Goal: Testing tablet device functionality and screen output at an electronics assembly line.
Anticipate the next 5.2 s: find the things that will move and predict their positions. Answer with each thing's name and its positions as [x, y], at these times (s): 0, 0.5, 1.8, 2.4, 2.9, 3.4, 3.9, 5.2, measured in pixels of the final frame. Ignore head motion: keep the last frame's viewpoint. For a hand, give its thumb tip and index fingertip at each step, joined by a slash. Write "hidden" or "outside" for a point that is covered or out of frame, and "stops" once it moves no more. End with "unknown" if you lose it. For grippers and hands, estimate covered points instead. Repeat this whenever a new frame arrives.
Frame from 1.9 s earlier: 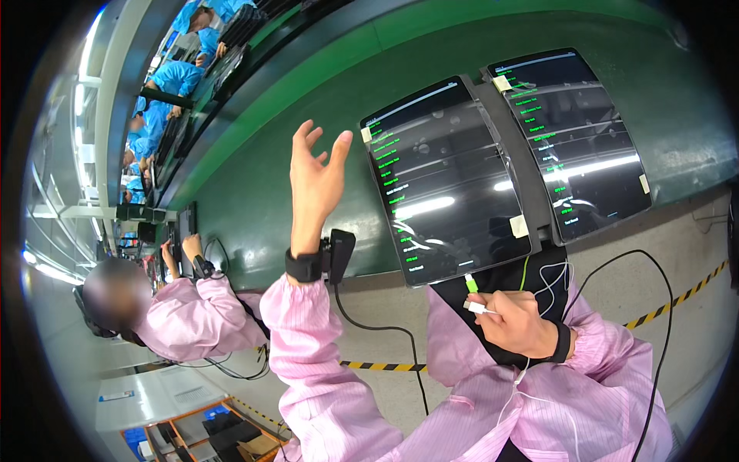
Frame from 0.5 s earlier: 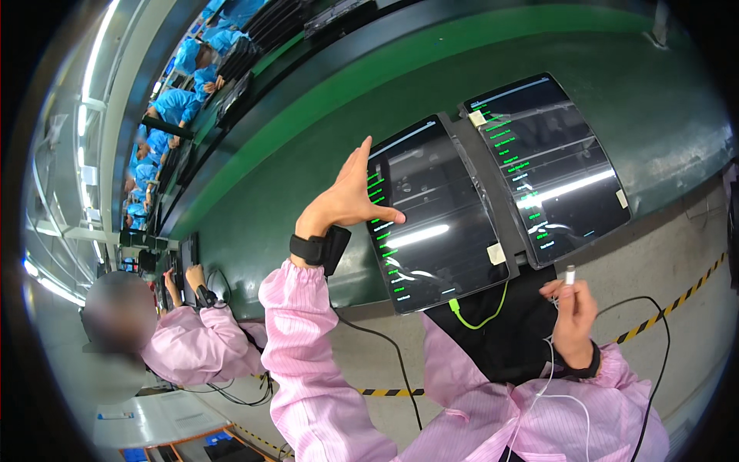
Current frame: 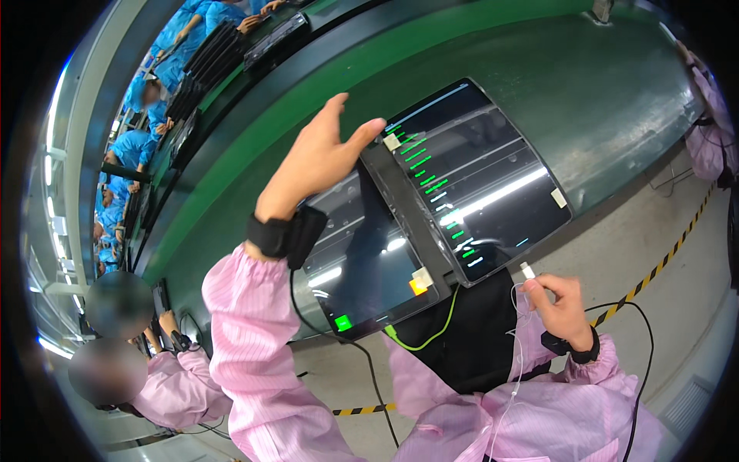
white earphone cable: [516, 329] [527, 315] [523, 294] stops
left hand: [379, 126]/[337, 97] [429, 115]/[385, 96] [448, 181]/[397, 95] [503, 276]/[432, 231] [505, 268]/[433, 230] [503, 268]/[439, 235] [500, 279]/[448, 247] [492, 281]/[438, 246]
right hand: [530, 285]/[525, 289] [529, 272]/[523, 279] [526, 397]/[506, 398] [516, 348]/[507, 350] [556, 320]/[547, 277] [568, 156]/[541, 145] [568, 170]/[539, 159] [484, 294]/[495, 278]

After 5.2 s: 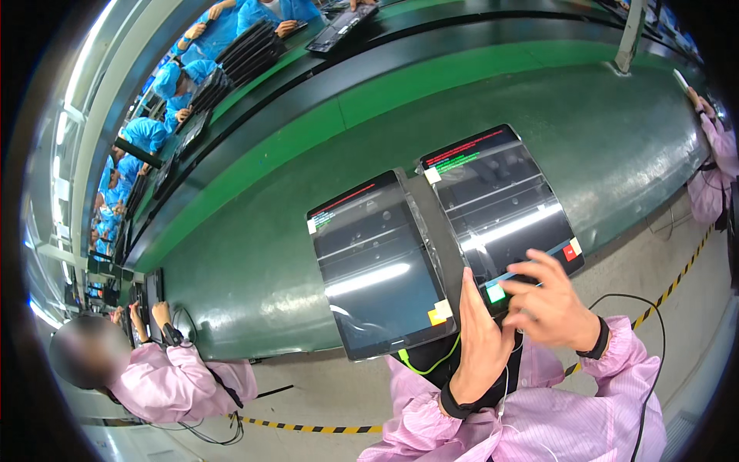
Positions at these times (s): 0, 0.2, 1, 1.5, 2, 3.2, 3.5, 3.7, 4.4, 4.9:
white earphone cable: [508, 370] [508, 370] [508, 370] [508, 370] [508, 370] [533, 323] [529, 322] [504, 355] [484, 338] [546, 314]
lime green cable: [430, 370] [430, 370] [430, 370] [430, 370] [430, 370] [430, 370] [430, 370] [430, 370] [428, 353] [588, 259]
left hand: [510, 310]/[468, 274] [518, 307]/[468, 273] [515, 301]/[466, 270] [466, 257]/[442, 235] [456, 257]/[436, 235] [521, 307]/[466, 260] [521, 308]/[472, 260] [432, 335]/[367, 308] [392, 351]/[326, 322] [381, 342]/[324, 322]
right hand: [506, 321]/[518, 306] [541, 268]/[544, 256] [585, 212]/[577, 210] [585, 213]/[571, 213] [585, 215]/[571, 215] [541, 310]/[535, 317] [546, 323]/[541, 334] [505, 342]/[500, 345] [423, 374]/[436, 374] [610, 227]/[611, 241]

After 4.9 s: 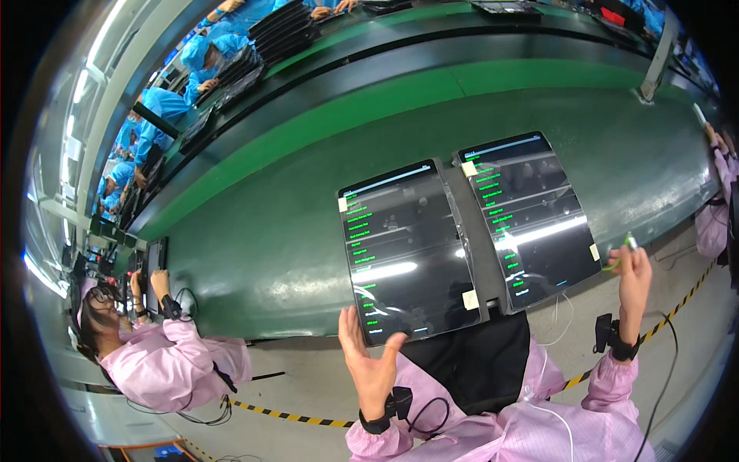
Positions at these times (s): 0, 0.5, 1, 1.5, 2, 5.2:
black tablet with yellow stickers: [408, 252] [262, 252] [204, 264] [204, 264] [204, 264] hidden
black tablet with yellow stickers: [531, 219] [368, 227] [198, 288] stops
dark gray foam pad: [476, 237] [312, 240] [173, 285] stops
white earphone cable: [563, 318] [484, 377] [485, 320] [498, 277] [493, 279] [514, 262]
lime green cable: [603, 271] [435, 266] [504, 280] [501, 275] [506, 271] [520, 249]
left hand: [400, 333]/[344, 308] [302, 323]/[270, 335] [401, 235]/[378, 214] [452, 193]/[474, 195] [458, 196]/[475, 200] [476, 193]/[479, 190]
right hand: [624, 245]/[624, 257] [446, 274]/[467, 286] [508, 220]/[514, 234] [471, 203]/[492, 201] [476, 205]/[476, 199] [497, 174]/[502, 187]

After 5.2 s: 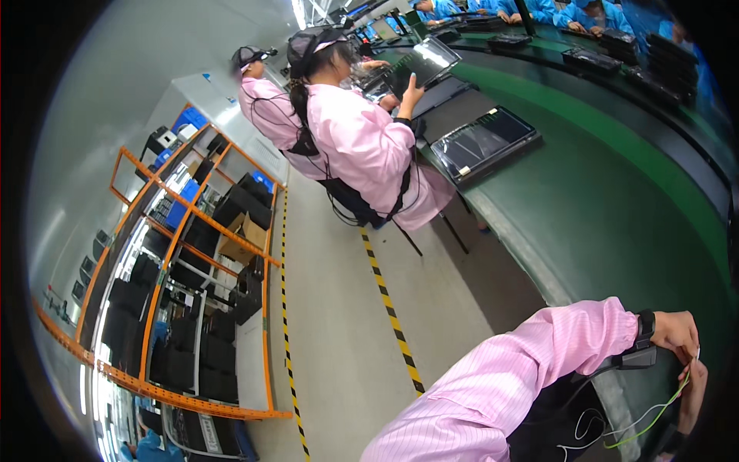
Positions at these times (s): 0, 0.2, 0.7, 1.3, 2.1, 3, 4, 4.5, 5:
left hand: [691, 354]/[692, 355] [692, 354]/[693, 353] [692, 352]/[693, 353] [693, 348]/[693, 355] [688, 343]/[686, 353] stops
right hand: [696, 360]/[688, 371] [695, 360]/[687, 372] [696, 360]/[687, 371] [690, 359]/[679, 365] stops

